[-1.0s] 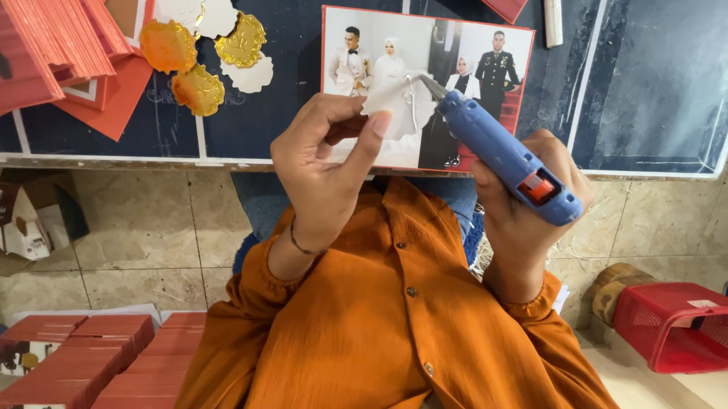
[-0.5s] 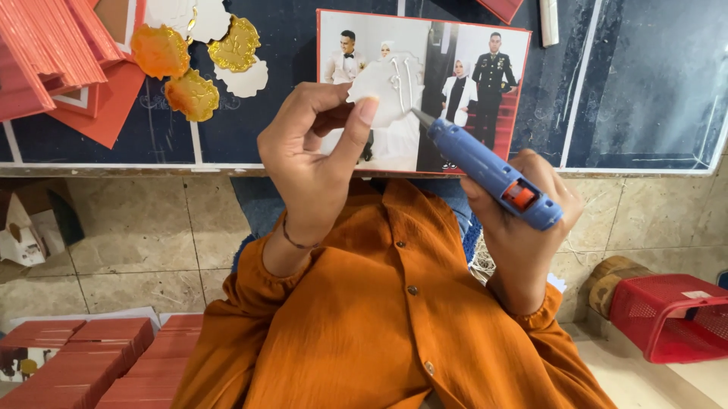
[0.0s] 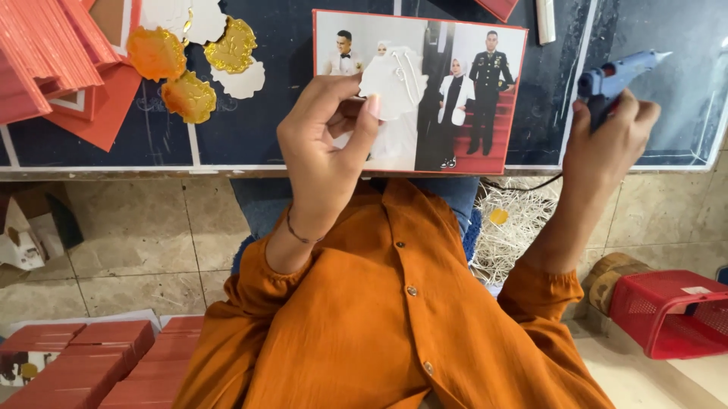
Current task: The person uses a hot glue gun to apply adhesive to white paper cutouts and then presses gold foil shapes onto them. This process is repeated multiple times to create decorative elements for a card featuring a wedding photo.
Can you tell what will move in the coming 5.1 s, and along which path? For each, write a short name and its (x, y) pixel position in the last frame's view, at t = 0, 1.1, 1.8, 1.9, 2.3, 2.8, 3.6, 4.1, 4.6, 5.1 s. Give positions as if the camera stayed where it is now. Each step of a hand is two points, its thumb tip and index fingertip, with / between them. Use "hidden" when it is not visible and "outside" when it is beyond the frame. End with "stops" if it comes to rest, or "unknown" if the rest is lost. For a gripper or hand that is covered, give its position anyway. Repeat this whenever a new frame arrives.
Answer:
blue hot glue gun: (614, 80) (586, 78) stops
gold foil seal with white back: (394, 83) (439, 79) (423, 100) (422, 100) (421, 102) (419, 104) (414, 102) (423, 125) (441, 95) outside
wedding photo card: (419, 94) (419, 94) (419, 94) (419, 94) (419, 94) (419, 94) (419, 94) (415, 97) (433, 90) (501, 11)
left hand: (373, 100)/(372, 89) (400, 93)/(387, 86) (399, 100)/(385, 113) (397, 102)/(383, 115) (396, 106)/(380, 119) (398, 106)/(380, 121) (404, 111)/(366, 85) (510, 88)/(498, 3) (240, 21)/outside (253, 60)/(212, 64)
right hand: (579, 109)/(616, 94) (461, 89)/(464, 97) (441, 97)/(453, 103) (440, 98)/(451, 105) (437, 97)/(451, 106) (437, 99)/(449, 108) (444, 93)/(430, 90) (535, 88)/(541, 79) (509, 99)/(522, 100) outside/(595, 32)

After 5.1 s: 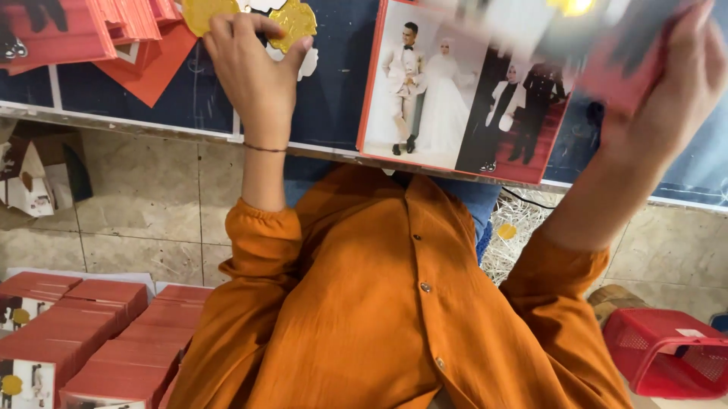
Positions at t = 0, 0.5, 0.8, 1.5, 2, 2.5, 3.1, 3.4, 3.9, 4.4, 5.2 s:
blue hot glue gun: (643, 101) (643, 101) (643, 101) (643, 101) (643, 101) (643, 101) (643, 101) (694, 130) (581, 194) (575, 183) (587, 198)
gold foil seal with white back: (292, 24) (297, 29) (352, 45) (435, 50) (497, 61) (517, 74) (503, 98) (496, 106) (493, 114) (490, 111) (475, 97)
gold foil seal with white back: hidden hidden hidden (431, 100) (324, 3) stops
left hand: (311, 36)/(273, 34) (300, 30)/(269, 23) (343, 49)/(334, 48) (426, 109)/(418, 104) (447, 88)/(443, 69) (503, 111)/(507, 86) (491, 103)/(481, 111) (482, 110)/(466, 121) (481, 119)/(475, 125) (477, 118)/(471, 122) (455, 104)/(449, 109)
right hand: (705, 5)/(665, 56) (646, 50)/(668, 17) (506, 73)/(504, 54) (466, 48)/(460, 60) (522, 53)/(528, 96) (516, 125)/(519, 90) (605, 124)/(643, 114) (661, 171)/(664, 128) (553, 198)/(561, 192) (549, 192)/(561, 183) (560, 209)/(569, 201)

